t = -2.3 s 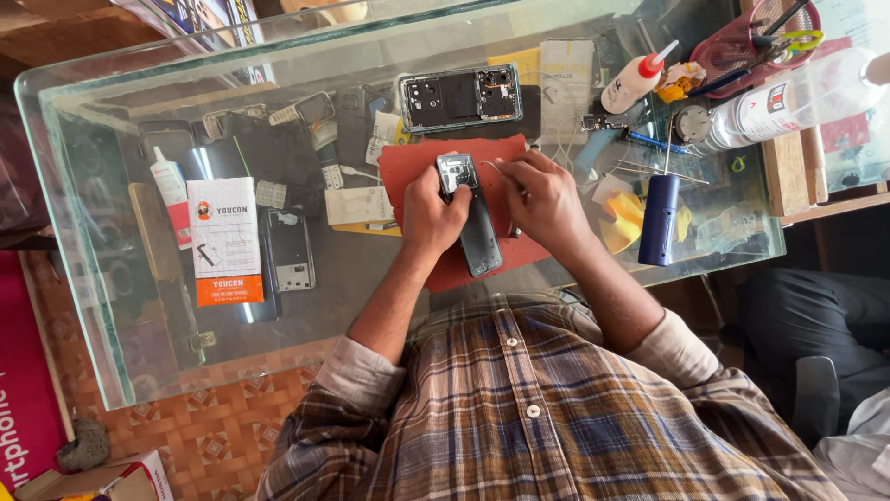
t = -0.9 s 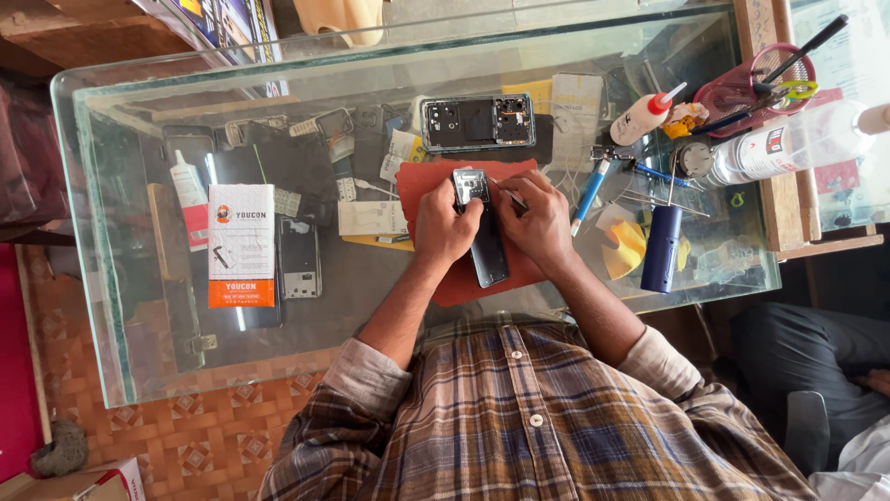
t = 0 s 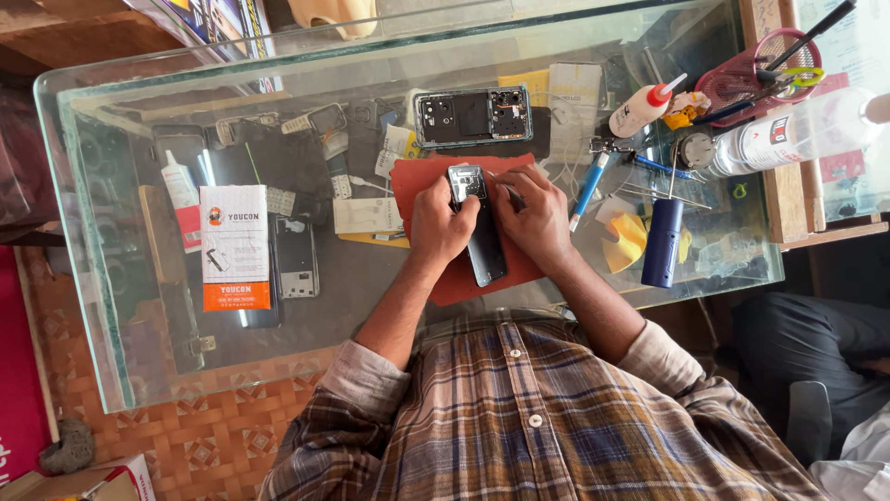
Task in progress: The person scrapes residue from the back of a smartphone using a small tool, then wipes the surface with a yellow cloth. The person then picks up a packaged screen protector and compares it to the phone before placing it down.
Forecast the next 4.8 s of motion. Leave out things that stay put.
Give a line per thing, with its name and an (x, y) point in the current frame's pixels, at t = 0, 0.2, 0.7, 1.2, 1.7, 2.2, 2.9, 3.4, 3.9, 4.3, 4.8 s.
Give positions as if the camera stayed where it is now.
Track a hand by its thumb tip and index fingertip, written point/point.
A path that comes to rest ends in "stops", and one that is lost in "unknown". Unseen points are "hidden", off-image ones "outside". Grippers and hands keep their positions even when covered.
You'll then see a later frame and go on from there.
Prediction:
metal tweezers: (510, 193) (512, 194) (505, 204) (502, 194) (504, 194) (501, 194) (499, 195) (500, 206) (500, 216) (501, 224) (528, 285)
left hand: (471, 196)/(469, 170) (471, 196)/(469, 172) (470, 197)/(469, 175) (468, 197)/(467, 185) (471, 196)/(466, 189) (470, 197)/(468, 180) (469, 198)/(467, 183) (470, 199)/(462, 196) (469, 197)/(463, 190) (468, 193)/(460, 192) (462, 194)/(457, 185)
right hand: (501, 189)/(498, 179) (502, 193)/(498, 183) (500, 199)/(492, 189) (494, 186)/(488, 176) (500, 186)/(494, 178) (501, 189)/(495, 187) (494, 186)/(489, 175) (493, 190)/(488, 177) (497, 192)/(491, 186) (507, 228)/(498, 223) (523, 282)/(514, 273)

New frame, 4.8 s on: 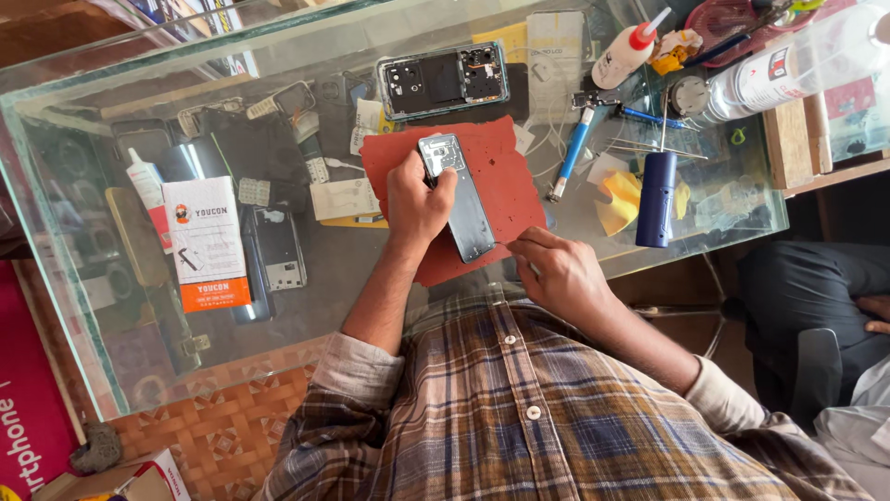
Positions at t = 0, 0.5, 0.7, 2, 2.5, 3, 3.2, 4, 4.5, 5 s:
metal tweezers: (526, 259) (526, 270) (526, 265) hidden hidden hidden hidden (611, 173) stops
small blue-handled brush: (573, 150) (573, 150) (573, 150) (573, 150) (573, 150) (573, 150) (579, 130) (493, 152) (487, 156) (512, 147)
left hand: (447, 167)/(442, 158) (442, 178)/(432, 143) (442, 179)/(430, 144) (445, 169)/(440, 156) (447, 173)/(439, 145) (451, 176)/(444, 144) (454, 176)/(447, 144) stops
right hand: (520, 255)/(510, 247) (516, 265)/(504, 256) (519, 262)/(509, 252) (464, 161)/(449, 143) (562, 237)/(562, 237) (565, 153)/(592, 149) (565, 143)/(594, 134) (498, 160)/(484, 141) (490, 170)/(478, 147) (517, 160)/(510, 146)

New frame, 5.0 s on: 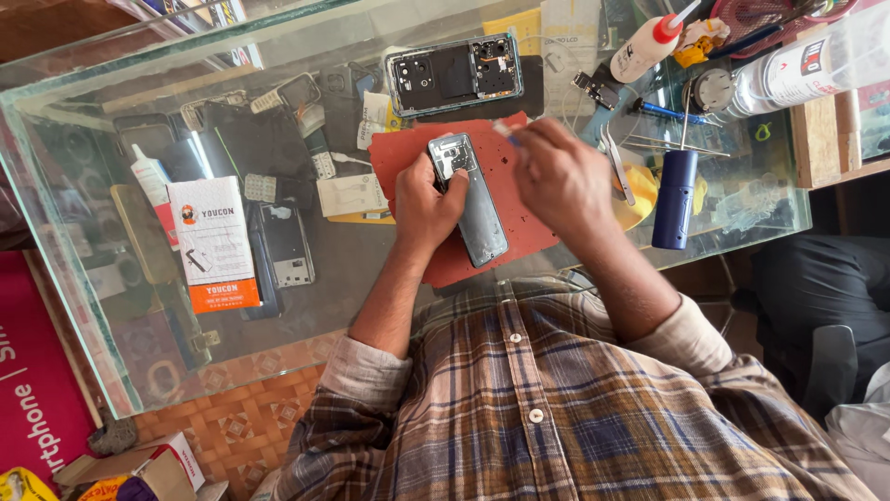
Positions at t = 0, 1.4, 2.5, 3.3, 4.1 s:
metal tweezers: (617, 167) (514, 159) (492, 152) hidden (536, 244)
small blue-handled brush: (519, 145) hidden (556, 158) stops
left hand: (461, 171)/(455, 140) (467, 177)/(463, 147) (467, 177)/(462, 145) (467, 177)/(461, 146) (441, 175)/(421, 139)
right hand: (522, 154)/(515, 139) (513, 158)/(507, 142) (505, 163)/(492, 150) (530, 251)/(517, 244) (532, 243)/(526, 232)

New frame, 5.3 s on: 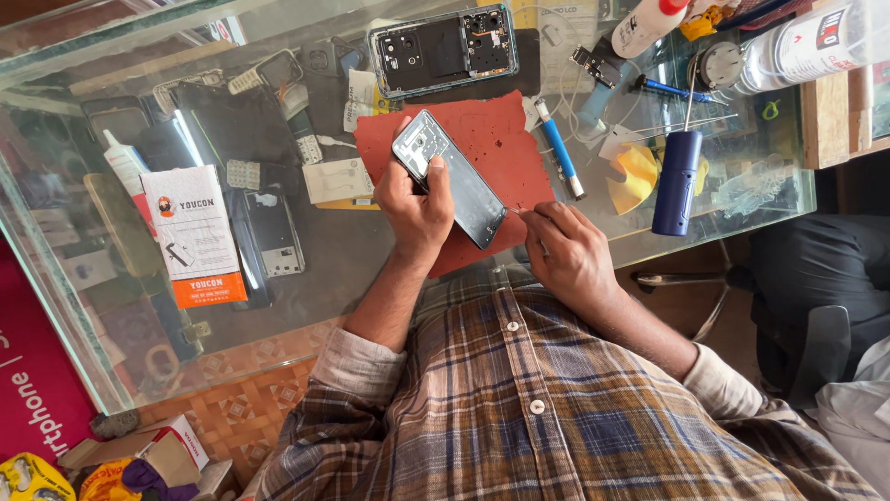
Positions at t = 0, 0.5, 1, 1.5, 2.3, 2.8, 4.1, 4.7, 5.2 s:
left hand: (436, 159)/(424, 139) (437, 160)/(416, 127) (436, 144)/(420, 109) (442, 135)/(433, 108) (444, 134)/(435, 109) (442, 135)/(435, 108) (446, 136)/(440, 120) (443, 137)/(438, 120) (443, 137)/(436, 110)
right hand: (531, 231)/(524, 216) (530, 231)/(522, 216) (505, 189)/(495, 173) (458, 114)/(451, 98) (460, 117)/(450, 100) (459, 121)/(448, 99) (466, 125)/(454, 99) (465, 123)/(453, 98) (474, 126)/(464, 112)

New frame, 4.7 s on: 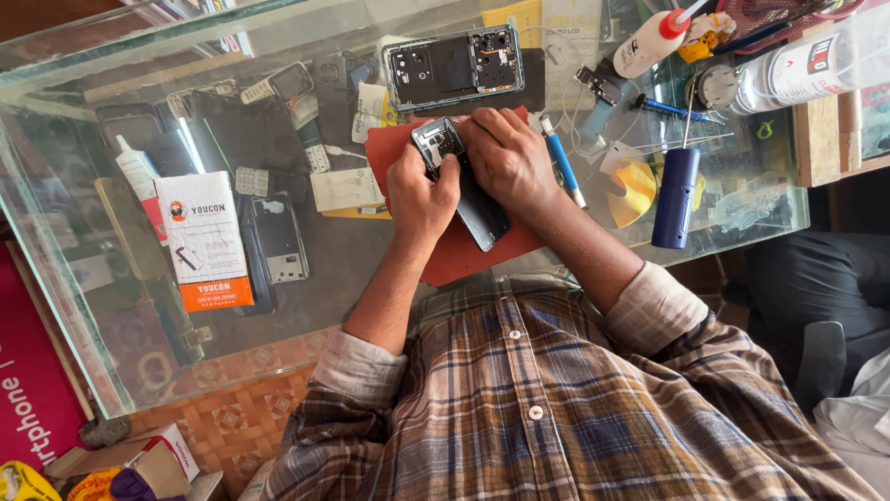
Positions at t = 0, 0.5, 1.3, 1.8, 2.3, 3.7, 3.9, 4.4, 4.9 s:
small blue-handled brush: (562, 163) (562, 163) (562, 163) (562, 163) (508, 156) (506, 166) (505, 159) (500, 157) (508, 181)
left hand: (449, 156)/(444, 140) (449, 156)/(443, 131) (448, 176)/(425, 139) (459, 170)/(452, 133) (465, 165)/(456, 144) stops
right hand: (470, 144)/(460, 121) (478, 147)/(469, 134) (539, 239)/(526, 227) (556, 171)/(565, 148) (505, 167)/(501, 140) (515, 186)/(497, 163) (511, 174)/(494, 153) (502, 177)/(482, 150) (520, 210)/(492, 178)

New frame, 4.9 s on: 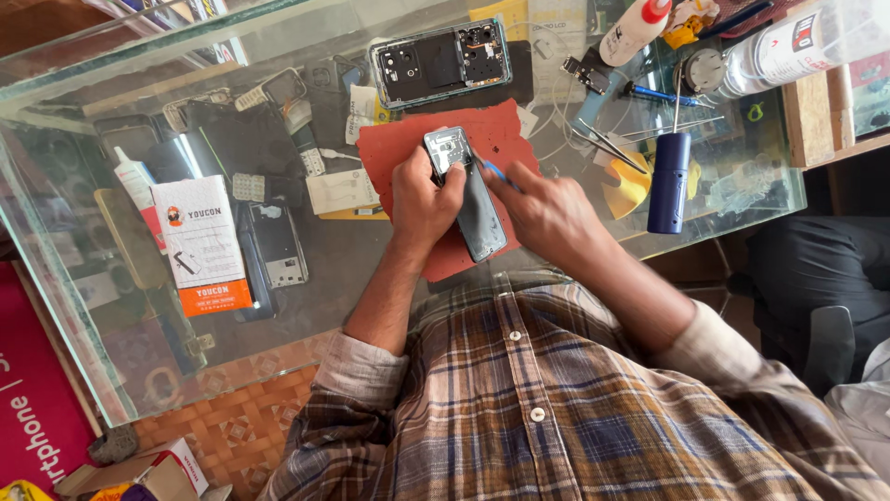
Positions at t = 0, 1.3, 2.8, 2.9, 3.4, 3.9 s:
dark smartphone back panel: (467, 195) (446, 187) (447, 190) (447, 189) (448, 173) (455, 176)
small blue-handled brush: (501, 175) (534, 228) (534, 237) (538, 238) (488, 163) (456, 132)
left hand: (457, 164)/(450, 138) (432, 177)/(406, 140) (431, 180)/(406, 144) (430, 181)/(404, 144) (433, 152)/(414, 117) (442, 147)/(429, 127)
right hand: (517, 206)/(488, 175) (539, 251)/(526, 221) (537, 251)/(523, 224) (536, 250)/(522, 227) (496, 178)/(478, 149) (463, 151)/(440, 123)

